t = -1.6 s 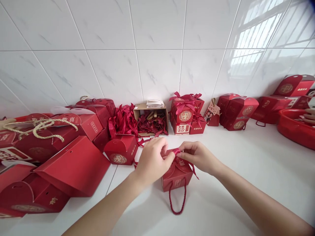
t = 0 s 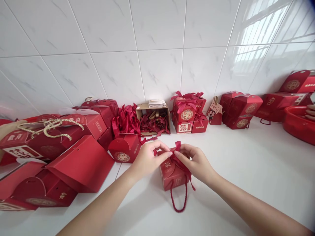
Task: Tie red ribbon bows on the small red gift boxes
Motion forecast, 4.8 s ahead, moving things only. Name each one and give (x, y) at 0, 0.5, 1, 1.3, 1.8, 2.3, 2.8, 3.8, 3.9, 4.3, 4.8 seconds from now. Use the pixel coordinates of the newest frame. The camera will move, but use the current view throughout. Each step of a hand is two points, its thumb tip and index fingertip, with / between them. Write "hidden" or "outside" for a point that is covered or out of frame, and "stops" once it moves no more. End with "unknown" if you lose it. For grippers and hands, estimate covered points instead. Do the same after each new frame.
small red gift box with cord handle: (174, 173) (175, 173) (173, 172) (173, 175) (175, 185) (171, 185) (173, 186) (171, 185) stops
red satin ribbon: (176, 152) (173, 156) (174, 156) (176, 158) (175, 168) (173, 170) (172, 171) (168, 173) (169, 173) (169, 175) (169, 175)
left hand: (171, 152)/(169, 155) (168, 157)/(170, 157) (169, 153)/(166, 153) (173, 161)/(174, 160) (170, 166)/(174, 170) (169, 164)/(172, 168) (168, 165)/(170, 169) (166, 159)/(168, 163) (166, 159)/(168, 162) (171, 164)/(172, 173) (174, 167)/(167, 176)
right hand: (175, 151)/(177, 156) (174, 158)/(171, 155) (173, 155)/(173, 166) (174, 155)/(174, 167) (185, 167)/(178, 161) (180, 180)/(181, 178) (181, 170)/(173, 169) (183, 187)/(161, 185) (183, 187)/(162, 188) (185, 185)/(163, 193) (184, 185)/(164, 193)

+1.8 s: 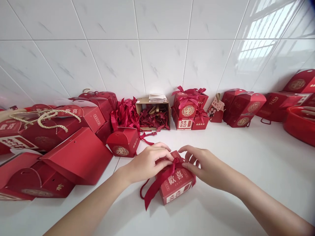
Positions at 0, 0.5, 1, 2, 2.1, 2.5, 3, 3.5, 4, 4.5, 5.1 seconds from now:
red satin ribbon: (174, 164) (172, 165) (172, 166) (167, 168) (168, 168) (168, 170) (169, 171) (170, 171) (176, 166) (177, 167) (178, 168)
left hand: (170, 161)/(174, 166) (168, 160)/(172, 163) (168, 161)/(169, 165) (165, 154)/(168, 159) (166, 154)/(168, 157) (171, 159)/(171, 168) (174, 162)/(166, 172) (175, 166)/(163, 169) (176, 168)/(159, 163) (178, 172)/(164, 167) (180, 167)/(169, 169)
right hand: (185, 163)/(178, 157) (179, 175)/(181, 174) (181, 166)/(172, 165) (182, 183)/(160, 180) (182, 183)/(161, 183) (184, 181)/(162, 188) (183, 181)/(163, 188) (187, 176)/(170, 183) (189, 162)/(192, 165) (186, 167)/(187, 164) (188, 166)/(199, 170)

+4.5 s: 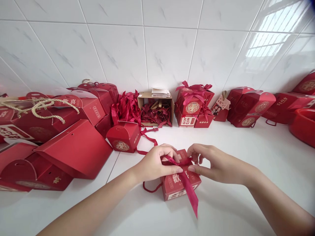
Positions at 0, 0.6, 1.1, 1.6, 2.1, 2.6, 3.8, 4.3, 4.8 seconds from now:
red satin ribbon: (180, 166) (181, 167) (182, 164) (182, 165) (183, 165) (182, 164) (180, 159) stops
left hand: (182, 171)/(167, 165) (184, 166)/(173, 168) (182, 165)/(177, 164) (182, 166)/(177, 165) (183, 167)/(179, 164) (183, 164)/(179, 165) (180, 160)/(169, 164) (179, 158)/(174, 162) (181, 155)/(176, 156)
right hand: (191, 166)/(191, 163) (193, 165)/(204, 171) (193, 162)/(197, 160) (194, 163)/(191, 165) (198, 164)/(194, 167) (193, 163)/(188, 164) (191, 152)/(200, 158) (196, 155)/(206, 159) (197, 157)/(183, 153)

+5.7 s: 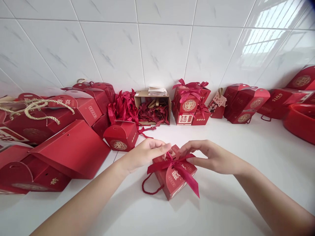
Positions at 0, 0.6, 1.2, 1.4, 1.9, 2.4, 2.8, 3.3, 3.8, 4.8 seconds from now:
small red gift box with cord handle: (175, 174) (172, 177) (171, 179) (172, 179) (174, 180) (190, 158) (223, 108) (205, 103) (203, 100) (203, 100)
red satin ribbon: (173, 163) (169, 164) (169, 164) (169, 165) (171, 162) (194, 140) (225, 96) (206, 91) stops
small red gift box with rounded flaps: (121, 136) (121, 136) (121, 136) (121, 136) (121, 136) (121, 136) (121, 136) (121, 136) (121, 136) (165, 132)
red satin ribbon: (148, 137) (148, 137) (148, 137) (148, 137) (148, 137) (148, 137) (148, 137) (148, 137) (148, 137) (136, 138)
left hand: (175, 146)/(171, 159) (173, 147)/(171, 158) (170, 148)/(162, 160) (172, 148)/(166, 162) (171, 144)/(172, 145) (160, 136)/(161, 138) (161, 140)/(159, 141) (161, 140)/(159, 141) (171, 157)/(169, 159) (134, 143)/(129, 138)
right hand: (190, 160)/(179, 157) (175, 165)/(171, 167) (177, 166)/(174, 168) (178, 167)/(175, 169) (178, 163)/(178, 164) (201, 142)/(201, 145) (226, 95)/(226, 96) (204, 91)/(203, 92) (166, 96)/(167, 89) (171, 142)/(169, 101)

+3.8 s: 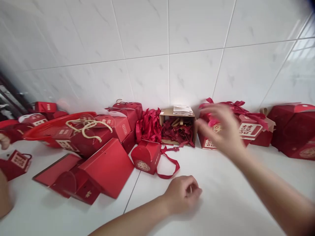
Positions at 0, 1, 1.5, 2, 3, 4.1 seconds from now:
small red gift box with rounded flaps: (147, 157) (198, 165) (203, 165) (211, 166) (211, 166) (189, 184)
red satin ribbon: (173, 168) (167, 173) (166, 174) (178, 174) (224, 195) (218, 208)
left hand: (201, 193)/(199, 194) (163, 174)/(158, 164) (167, 184)/(160, 181) (186, 194)/(176, 210) unknown
right hand: (200, 123)/(201, 115) (209, 184)/(205, 131) (204, 170)/(208, 140) (189, 161)/(176, 179) (220, 138)/(216, 145) (201, 170)/(207, 187)

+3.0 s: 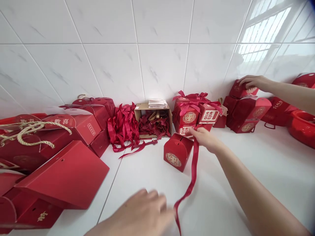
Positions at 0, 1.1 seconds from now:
small red gift box with rounded flaps: (178, 152) (161, 171)
red satin ribbon: (194, 174) (189, 184)
right hand: (189, 126)/(186, 133) (173, 156)/(178, 170)

